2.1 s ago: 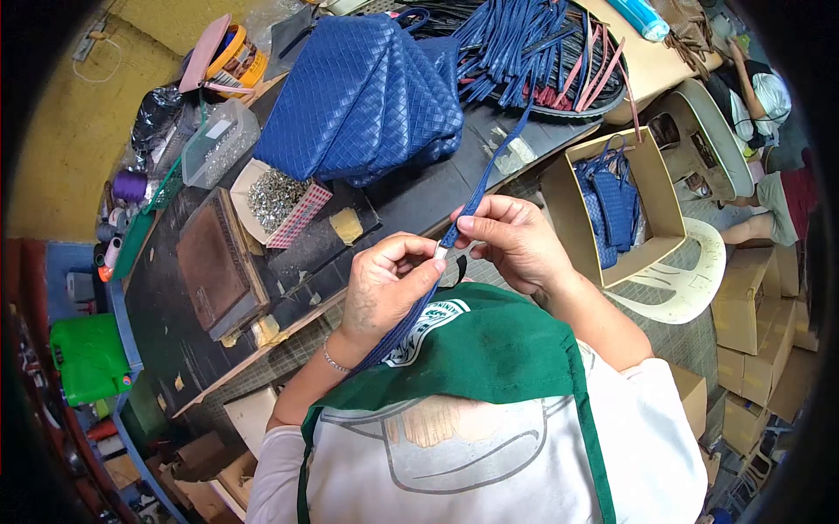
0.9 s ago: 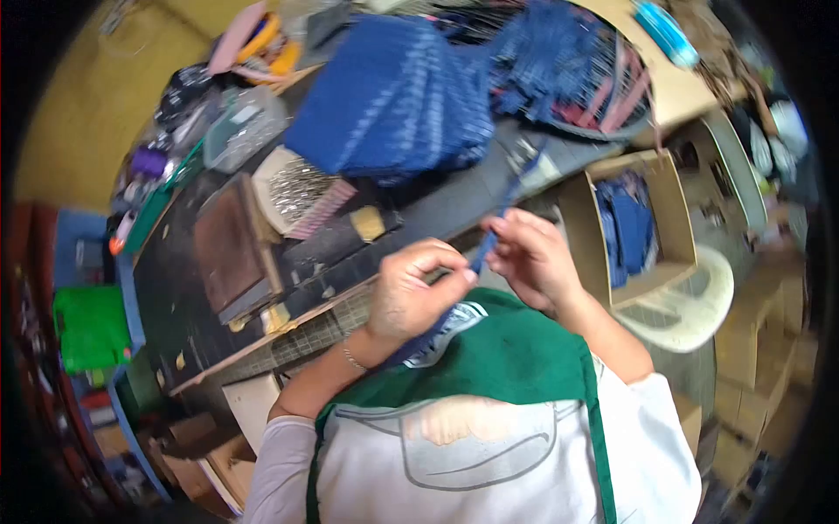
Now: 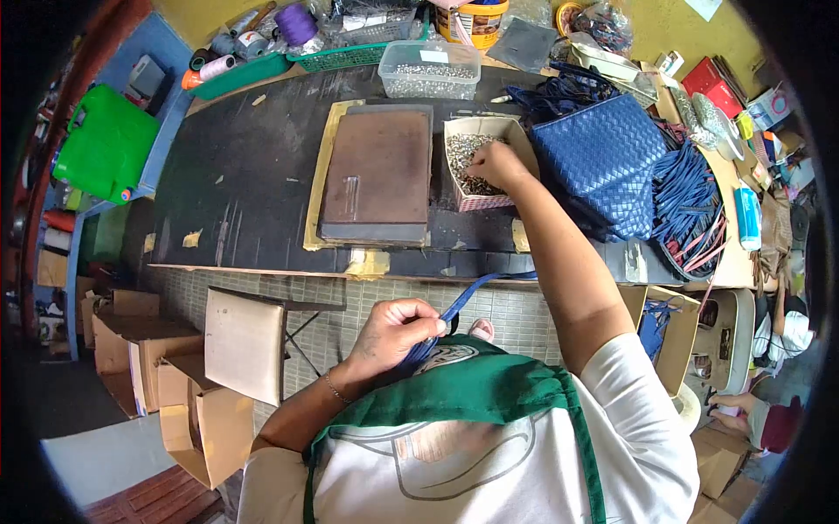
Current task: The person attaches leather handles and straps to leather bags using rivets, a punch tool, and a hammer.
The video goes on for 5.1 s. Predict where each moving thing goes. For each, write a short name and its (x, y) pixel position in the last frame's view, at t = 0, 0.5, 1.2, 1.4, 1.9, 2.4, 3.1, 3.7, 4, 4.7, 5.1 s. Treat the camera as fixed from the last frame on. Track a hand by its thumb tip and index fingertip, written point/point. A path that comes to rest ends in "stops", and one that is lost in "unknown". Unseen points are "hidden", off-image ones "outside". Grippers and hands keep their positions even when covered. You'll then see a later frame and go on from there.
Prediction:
blue leather strap: (485, 279) (486, 251) (477, 234) (502, 231) (522, 237) (533, 249) (552, 297) (598, 330) (608, 390) (532, 339) (562, 337)
blue woven zip pouch: (417, 354) (398, 336) (409, 340) (423, 340) (451, 346) (458, 347) (451, 370) (448, 396) (448, 388) (449, 370) (452, 376)
small metal rivet post: hidden hidden (484, 245) (481, 283) (489, 294) hidden hidden hidden hidden hidden hidden
left hand: (439, 324)/(443, 327) (442, 290)/(444, 294) (448, 279)/(446, 282) (465, 290)/(467, 285) (481, 299)/(481, 291) (488, 316)/(483, 309) (494, 339)/(488, 344) (501, 380)/(494, 374) (513, 401)/(517, 395) (514, 341)/(507, 345) (506, 348)/(493, 346)
right hand: (466, 173)/(473, 165) (469, 166)/(475, 164) (488, 252)/(486, 241) (497, 286)/(486, 281) (494, 300)/(493, 293) (499, 299)/(521, 283) (554, 299)/(557, 277) (661, 303)/(667, 296) (627, 288)/(615, 272) (529, 354)/(538, 329) (614, 350)/(624, 331)

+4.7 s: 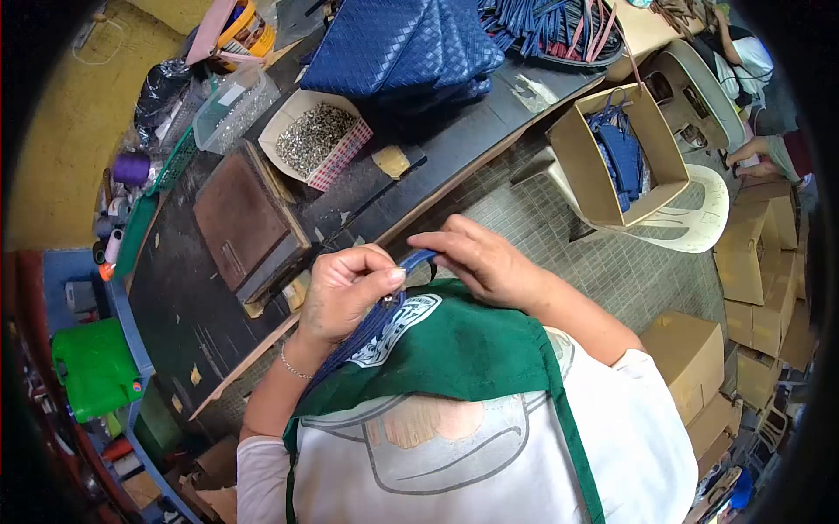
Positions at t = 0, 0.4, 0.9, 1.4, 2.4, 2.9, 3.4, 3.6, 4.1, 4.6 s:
blue leather strap: (422, 255) (457, 229) (518, 177) (480, 181) (603, 166) (585, 180) (178, 413) (166, 405) (138, 370) (126, 369)
blue woven zip pouch: (351, 347) (315, 361) hidden hidden hidden hidden (279, 401) (229, 393) (183, 357) (181, 367)
left hand: (398, 274)/(397, 283) (349, 300)/(348, 305) (378, 292)/(369, 289) (374, 280)/(357, 282) (490, 229)/(472, 225) (470, 236)/(453, 226) (235, 384)/(245, 372) (203, 377)/(215, 366) (168, 356)/(177, 352) (166, 356)/(178, 349)
right hand: (442, 270)/(418, 243) (562, 188)/(552, 163) (414, 199)/(413, 172) (385, 230)/(383, 209) (512, 189)/(506, 172) (484, 207)/(483, 187) (209, 96)/(213, 93) (242, 91)/(245, 86) (269, 102)/(274, 98) (248, 96)/(250, 92)

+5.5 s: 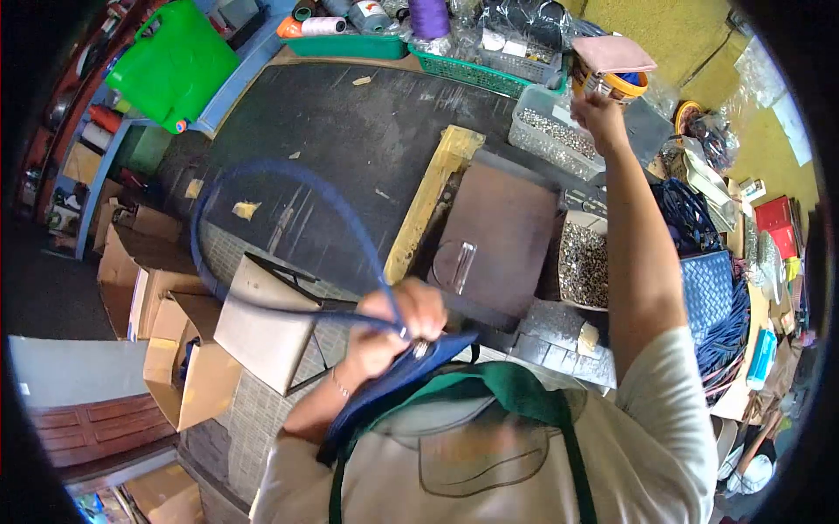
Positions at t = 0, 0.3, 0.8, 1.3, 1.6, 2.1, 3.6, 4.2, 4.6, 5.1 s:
blue leather strap: (282, 245) (427, 204) (494, 399) (483, 335) (448, 366) (389, 389) (408, 411) (393, 432) (401, 437) (401, 408)
blue woven zip pouch: (387, 386) (473, 388) (545, 449) (494, 431) (476, 428) (480, 437) (483, 418) (468, 426) (461, 425) (463, 403)
small silver rivet cap: hidden (555, 322) (603, 397) (563, 387) (544, 384) (549, 391) (522, 374) (501, 392) (499, 388) hidden
left hand: (403, 338)/(406, 337) (500, 316)/(511, 311) (572, 419)/(574, 396) (551, 382)/(541, 372) (535, 380)/(528, 370) (509, 408)/(512, 392) (522, 384)/(504, 372) (499, 398)/(489, 387) (490, 394)/(484, 377) (482, 355)/(491, 339)
right hand: (574, 98)/(572, 101) (562, 330)/(560, 314) (599, 409)/(603, 393) (562, 394)/(574, 381) (541, 394)/(554, 384) (546, 402)/(546, 391) (526, 382)/(522, 368) (506, 399)/(505, 386) (490, 407)/(501, 386) (494, 366)/(509, 350)

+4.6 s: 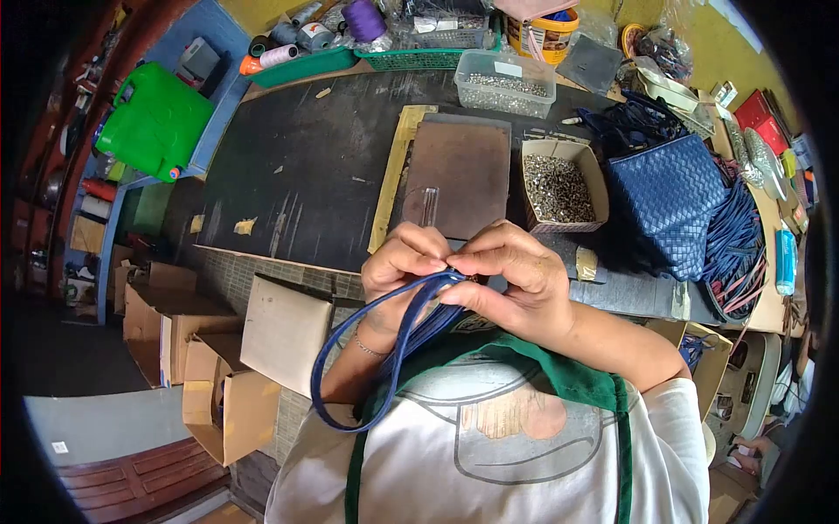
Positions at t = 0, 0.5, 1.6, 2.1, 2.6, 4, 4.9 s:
blue leather strap: (367, 343) (372, 324) (590, 204) (640, 268) (598, 267) (447, 205) (465, 210)
blue woven zip pouch: (430, 327) (436, 313) (499, 333) (572, 370) hidden (327, 262) (360, 233)
left hand: (451, 289)/(438, 270) (441, 259)/(444, 241) (528, 270)/(537, 264) (587, 334)/(589, 340) (556, 331)/(545, 335) (406, 209)/(399, 217) (405, 212)/(401, 222)
right hand: (453, 300)/(451, 268) (454, 267)/(460, 243) (556, 247)/(547, 242) (622, 308)/(625, 287) (613, 177)/(615, 190) (450, 199)/(474, 204) (581, 116)/(589, 116)

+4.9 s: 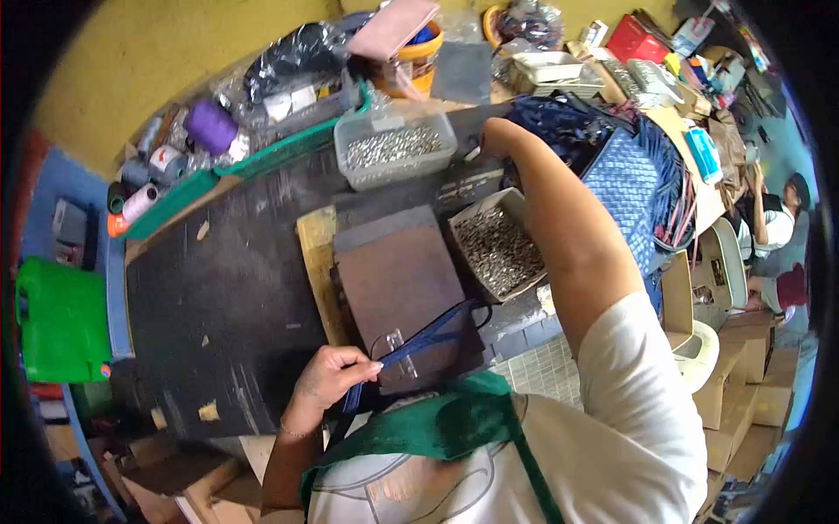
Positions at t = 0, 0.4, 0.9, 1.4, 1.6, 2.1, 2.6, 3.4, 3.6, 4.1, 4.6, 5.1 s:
blue leather strap: (430, 331) (432, 333) (431, 329) (406, 348) (383, 355) (586, 320) (629, 278) (593, 243) (600, 235) (609, 233) (619, 238) (591, 292)
blue woven zip pouch: (347, 409) (346, 414) (356, 400) (352, 439) (365, 454) hidden hidden (603, 281) (603, 280) hidden hidden hidden
short metal punch tool: (473, 153) (468, 143) (476, 143) (570, 313) (541, 302) hidden hidden hidden hidden hidden hidden hidden
stack of blue woven pouches: (619, 196) (619, 196) (619, 196) (619, 196) (619, 196) (619, 196) (566, 203) (566, 176) (557, 182) (551, 182) (572, 189) (559, 195)
wooden-handled hammer: hidden hidden hidden hidden hidden hidden hidden (620, 177) (629, 173) (648, 163) (664, 155) (651, 188)
left hand: (376, 366)/(376, 373) (378, 370)/(373, 377) (375, 368)/(372, 378) (336, 414)/(345, 419) (326, 440)/(339, 440) (578, 381)/(559, 388) (636, 319)/(626, 321) (605, 259)/(588, 273) (602, 260)/(591, 270) (593, 266)/(586, 273) (599, 277)/(588, 281) (624, 332)/(613, 335)
right hand: (480, 143)/(487, 138) (464, 145)/(480, 132) (479, 150)/(467, 144) (575, 323)/(576, 299) (553, 310)/(547, 299) (654, 294)/(665, 276) (634, 214)/(623, 215) (631, 177)/(616, 170) (597, 167)/(587, 160) (601, 159)/(597, 149) (669, 179)/(677, 179) (631, 322)/(623, 306)

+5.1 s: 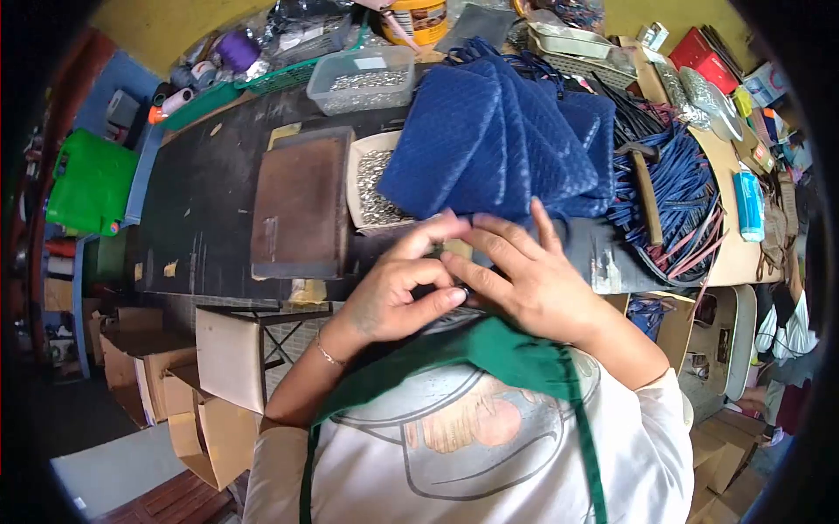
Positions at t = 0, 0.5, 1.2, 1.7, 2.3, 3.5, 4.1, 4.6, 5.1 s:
blue leather strap: (450, 234) (334, 280) (293, 267) (281, 246) (291, 221) (362, 183) (313, 303) (224, 242) (197, 221)
blue woven zip pouch: hidden (272, 367) (310, 373) (312, 361) (295, 324) (273, 344) (219, 328) (193, 320) (178, 311)
stack of blue woven pouches: (498, 141) (498, 141) (509, 151) (539, 161) (550, 150) stops
pink checkered box of rivets: (379, 183) (379, 183) (379, 183) (379, 183) (416, 128) (371, 54) stops
left hand: (462, 295)/(446, 292) (279, 337)/(300, 335) (280, 364)/(294, 355) (278, 348)/(293, 338) (271, 310)/(287, 304) (315, 261)/(331, 259) (262, 329)/(265, 326) (202, 281)/(213, 283) (175, 266)/(190, 266)
right hand: (488, 292)/(469, 258) (639, 185)/(663, 181) (445, 125)/(452, 110) (536, 122)/(533, 106) (435, 92)/(435, 90) (317, 247)/(298, 218) (274, 315)/(283, 302) (313, 281)/(309, 242) (254, 285)/(258, 244)

